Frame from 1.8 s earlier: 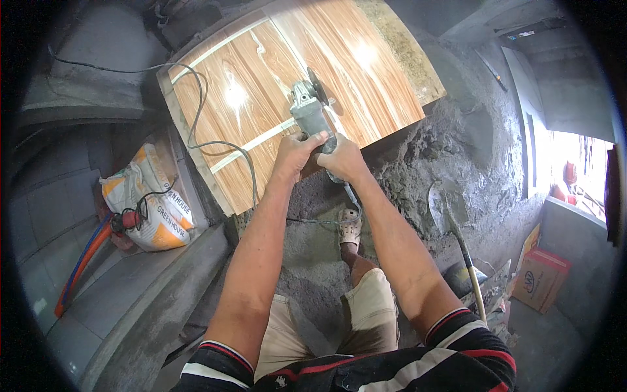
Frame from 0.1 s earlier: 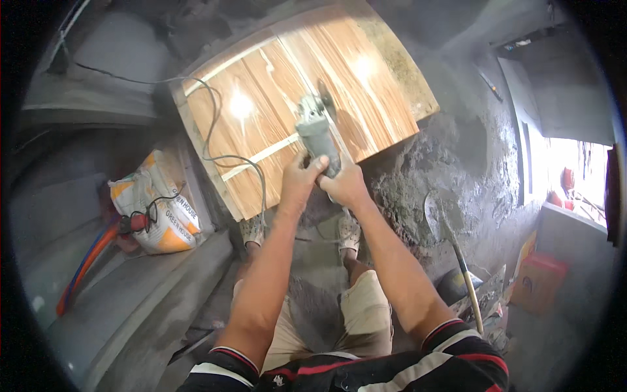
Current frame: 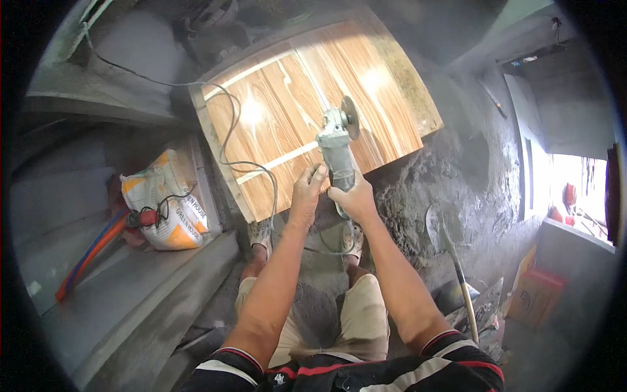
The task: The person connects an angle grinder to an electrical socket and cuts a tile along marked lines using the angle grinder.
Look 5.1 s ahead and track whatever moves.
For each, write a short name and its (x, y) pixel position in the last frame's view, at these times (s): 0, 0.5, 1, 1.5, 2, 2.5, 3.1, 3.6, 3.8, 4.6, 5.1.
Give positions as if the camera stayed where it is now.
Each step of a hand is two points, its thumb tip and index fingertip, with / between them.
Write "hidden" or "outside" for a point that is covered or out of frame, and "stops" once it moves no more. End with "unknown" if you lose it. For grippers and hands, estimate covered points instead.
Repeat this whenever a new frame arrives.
grey-green angle grinder: (337, 150) (357, 143) (359, 122) (362, 92) (358, 89) (364, 93) (380, 100) (389, 107) (393, 110) (388, 125) (387, 116)
wood-patterned tile with tape lines: (306, 110) (306, 110) (306, 110) (306, 110) (306, 110) (295, 121) (293, 116) (295, 115) (295, 113) (294, 105) (294, 108)
plywood board: (411, 90) (411, 90) (411, 90) (411, 90) (411, 90) (384, 50) (386, 49) (391, 56) (389, 57) (385, 66) (402, 81)
grey power cord: (223, 147) (223, 147) (186, 148) (185, 135) (182, 159) (181, 150) (157, 113) stops
left hand: (324, 170)/(323, 168) (287, 186)/(283, 188) (251, 158)/(234, 157) (223, 157)/(221, 166) (257, 222)/(250, 224) (257, 213)/(271, 216) (236, 202)/(253, 212) (224, 195)/(236, 201) (221, 190)/(233, 190) (205, 139)/(215, 144) (307, 181)/(304, 178)
right hand: (331, 189)/(343, 175) (341, 185)/(348, 177) (340, 151)/(345, 147) (341, 120)/(345, 115) (341, 110)/(343, 111) (344, 118)/(350, 116) (363, 125)/(367, 123) (370, 131)/(373, 130) (375, 133)/(379, 132) (372, 149)/(380, 142) (368, 143)/(373, 133)

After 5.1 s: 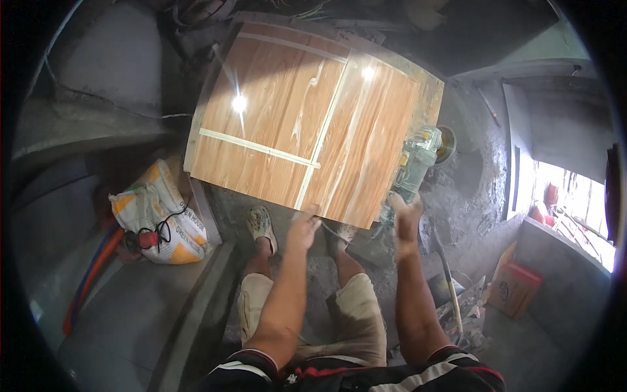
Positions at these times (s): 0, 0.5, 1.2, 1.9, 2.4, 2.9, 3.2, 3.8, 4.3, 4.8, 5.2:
grey-green angle grinder: (414, 167) (426, 185) (426, 180) (431, 178) (430, 177) (418, 178) (416, 174) (401, 189) (401, 189) (412, 192) (405, 196)
wood-patterned tile with tape lines: (304, 125) (301, 123) (302, 120) (313, 125) (319, 125) (323, 123) (319, 123) (328, 121) (321, 119) (331, 123) (328, 124)
plywood board: (427, 114) (410, 154) (394, 176) (379, 204) (366, 219) (355, 223) (348, 224) (348, 239) (345, 241) (354, 241) (347, 241)
left hand: (319, 211)/(313, 203) (324, 201)/(322, 198) (212, 151)/(226, 147) (211, 129)/(219, 132) (226, 117)/(232, 121) (235, 100)/(237, 109) (228, 100)/(238, 104) (206, 205)/(209, 209) (254, 141)/(255, 141) (261, 138)/(258, 136) (262, 131)/(261, 130)
right hand: (394, 194)/(397, 180) (406, 209)/(408, 202) (405, 209)/(407, 203) (410, 201)/(410, 197) (407, 201)/(407, 197) (399, 203)/(401, 199) (395, 202)/(396, 197) (373, 215)/(381, 200) (376, 222)/(380, 210) (383, 225)/(386, 216) (377, 233)/(383, 222)

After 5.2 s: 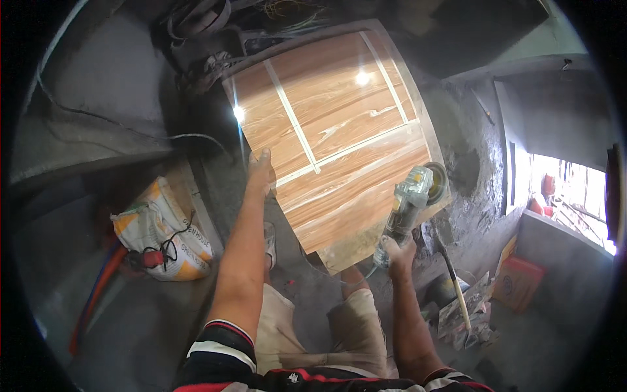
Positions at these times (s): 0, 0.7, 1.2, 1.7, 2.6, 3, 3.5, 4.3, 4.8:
grey-green angle grinder: (409, 203) (414, 210) (323, 138) (254, 78) stops
plywood board: (357, 249) (411, 200) stops
left hand: (269, 147)/(266, 145) (256, 245)/(257, 246) (309, 164)/(305, 156) (266, 87)/(264, 87) stops
right hand: (385, 240)/(389, 228) (395, 244)/(398, 235) (319, 183)/(331, 171) (257, 107)/(269, 102) (259, 103)/(271, 97) (258, 103)/(270, 98) (260, 103)/(271, 98) (259, 99)/(270, 97) (264, 100)/(271, 97)

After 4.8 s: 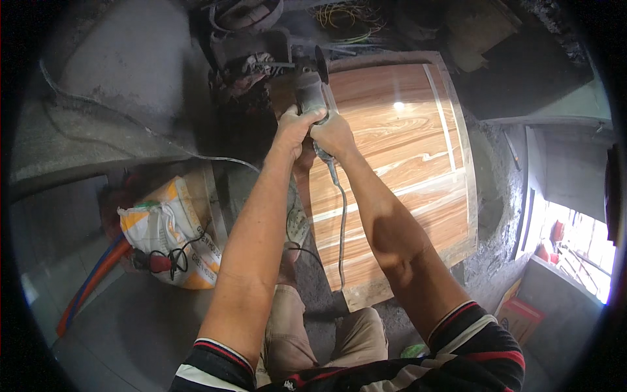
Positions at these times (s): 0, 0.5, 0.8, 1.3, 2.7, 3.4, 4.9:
grey-green angle grinder: (311, 95) (311, 98) (311, 99) (311, 103) (314, 112) (314, 115) (317, 125)
left hand: (323, 111)/(314, 106) (324, 113)/(315, 110) (325, 115)/(315, 111) (326, 118)/(317, 115) (329, 129)/(321, 124) (330, 133)/(323, 128) (332, 143)/(325, 137)
right hand: (315, 124)/(321, 121) (316, 127)/(323, 125) (316, 129)/(323, 127) (316, 133)/(324, 130) (318, 143)/(327, 136) (319, 147)/(329, 142) (324, 157)/(331, 151)

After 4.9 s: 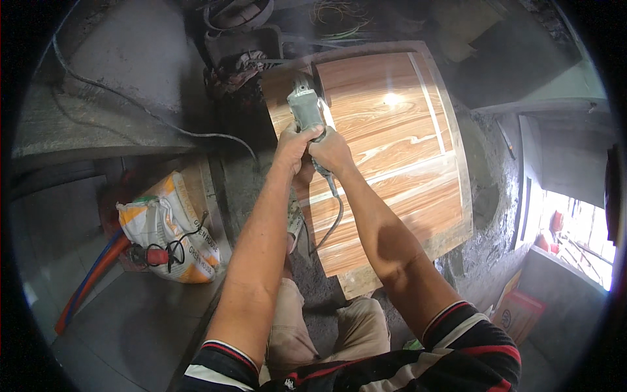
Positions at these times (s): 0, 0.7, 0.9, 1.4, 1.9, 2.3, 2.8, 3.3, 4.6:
grey-green angle grinder: (307, 111) (308, 115) (310, 116) (309, 117) (311, 122) (313, 123) (315, 126) (315, 131) (317, 137)
left hand: (321, 126)/(315, 121) (323, 132)/(316, 127) (324, 134)/(317, 128) (324, 135)/(316, 129) (326, 141)/(319, 135) (327, 143)/(319, 136) (330, 146)/(322, 139) (332, 151)/(323, 143) (332, 157)/(325, 150)
right hand: (315, 141)/(322, 137) (315, 146)/(325, 141) (316, 147)/(326, 143) (316, 149)/(325, 144) (317, 153)/(326, 148) (317, 154)/(328, 149) (319, 159)/(329, 150) (320, 163)/(330, 155) (321, 169)/(331, 162)

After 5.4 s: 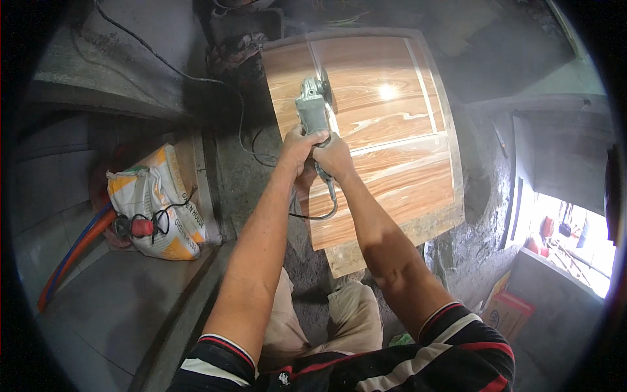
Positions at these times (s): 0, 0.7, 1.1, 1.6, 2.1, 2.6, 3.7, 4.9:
grey-green angle grinder: (312, 113) (313, 115) (314, 118) (315, 120) (314, 123) (316, 128) (318, 136) (321, 145)
left hand: (326, 132)/(320, 127) (326, 135)/(319, 128) (327, 139)/(320, 132) (325, 142)/(319, 135) (327, 143)/(321, 135) (330, 149)/(322, 141) (332, 157)/(324, 149) (335, 166)/(329, 156)
right hand: (313, 146)/(325, 141) (315, 148)/(325, 141) (316, 151)/(325, 146) (314, 156)/(324, 148) (317, 156)/(325, 150) (319, 162)/(328, 155) (320, 169)/(330, 161) (322, 178)/(329, 166)

